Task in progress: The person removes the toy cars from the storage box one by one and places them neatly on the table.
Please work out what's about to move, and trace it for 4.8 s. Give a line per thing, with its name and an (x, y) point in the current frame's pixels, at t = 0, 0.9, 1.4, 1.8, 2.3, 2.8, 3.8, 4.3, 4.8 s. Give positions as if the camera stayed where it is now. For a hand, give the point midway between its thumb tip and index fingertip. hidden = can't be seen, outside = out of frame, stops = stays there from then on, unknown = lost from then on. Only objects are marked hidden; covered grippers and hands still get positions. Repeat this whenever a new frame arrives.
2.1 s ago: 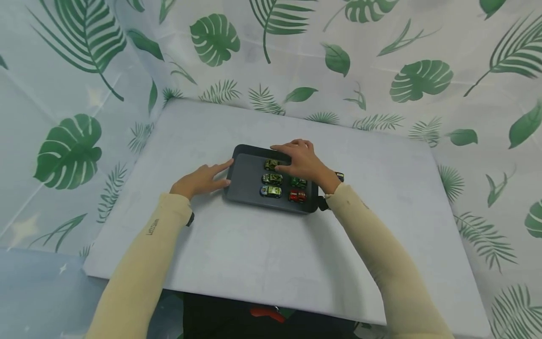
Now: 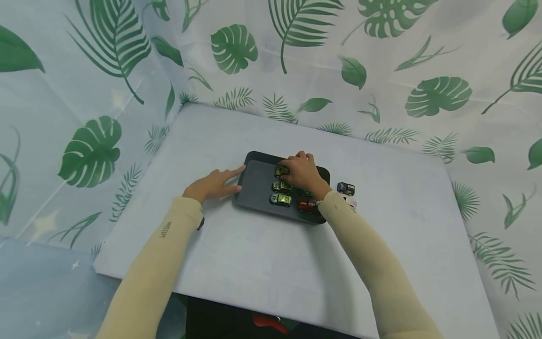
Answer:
olive camouflage toy car: (281, 171) (282, 171) (287, 169) (295, 168) (308, 169) (321, 171) (355, 178) (373, 186) (374, 193)
right hand: (289, 171) (290, 172) (294, 170) (302, 170) (313, 172) (324, 173) (359, 180) (377, 188) (379, 195)

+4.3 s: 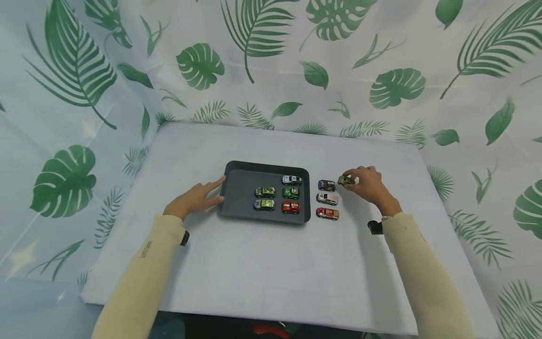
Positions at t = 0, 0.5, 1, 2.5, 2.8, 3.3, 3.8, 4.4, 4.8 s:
right hand: (352, 182) (355, 187) (355, 189) (338, 165) (322, 164) (297, 170) (280, 180) (276, 188) (275, 190)

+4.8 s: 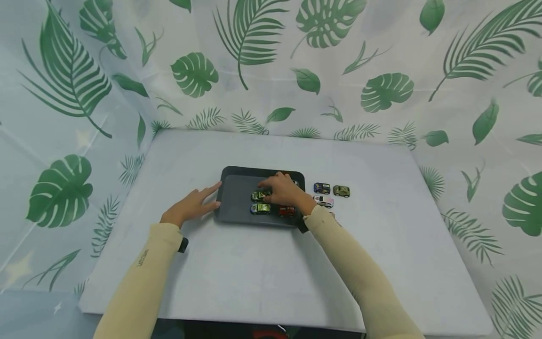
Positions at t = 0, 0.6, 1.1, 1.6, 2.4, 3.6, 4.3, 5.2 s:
green and black patterned toy car: (260, 196) (260, 196) (261, 195) (266, 192) (288, 185) (332, 187) (345, 194) (346, 203)
right hand: (269, 194) (269, 195) (270, 195) (274, 193) (295, 186) (336, 188) (354, 195) (355, 203)

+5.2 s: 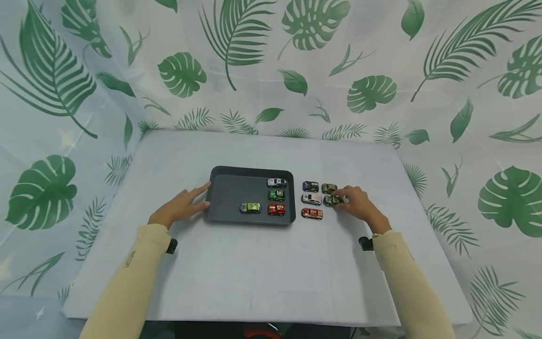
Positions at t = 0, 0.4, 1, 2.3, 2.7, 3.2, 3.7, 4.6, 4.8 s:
right hand: (343, 201) (342, 202) (341, 202) (335, 192) (324, 185) (307, 178) (295, 175) (269, 178) (264, 180)

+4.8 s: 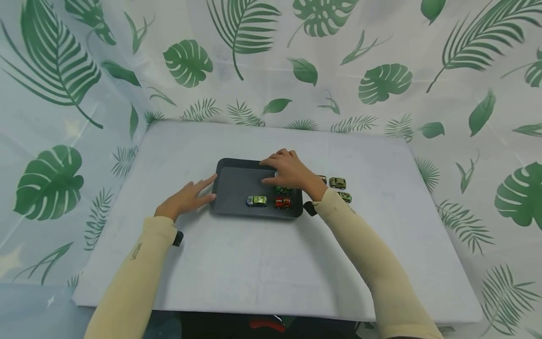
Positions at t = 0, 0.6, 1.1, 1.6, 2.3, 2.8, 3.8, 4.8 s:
lime green toy car with blue end: (257, 201) (257, 201) (254, 200) (254, 199) (255, 197) (258, 194) (278, 188) (312, 190)
right hand: (271, 173) (261, 187) (260, 197) (261, 199) (261, 197) (265, 195) (284, 190) (319, 192)

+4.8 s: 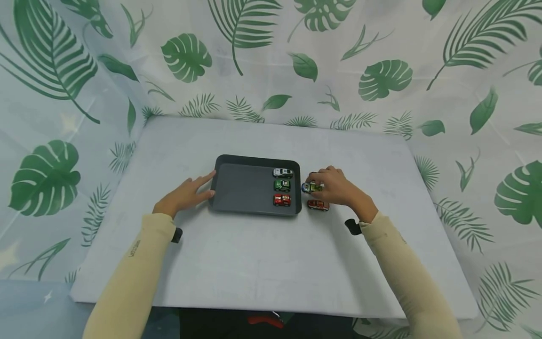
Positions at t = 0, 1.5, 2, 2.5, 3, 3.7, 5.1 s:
lime green toy car with blue end: (312, 187) (343, 202) (342, 205) stops
right hand: (318, 189) (350, 203) (348, 206) (347, 208) (347, 207) (347, 204) (327, 169)

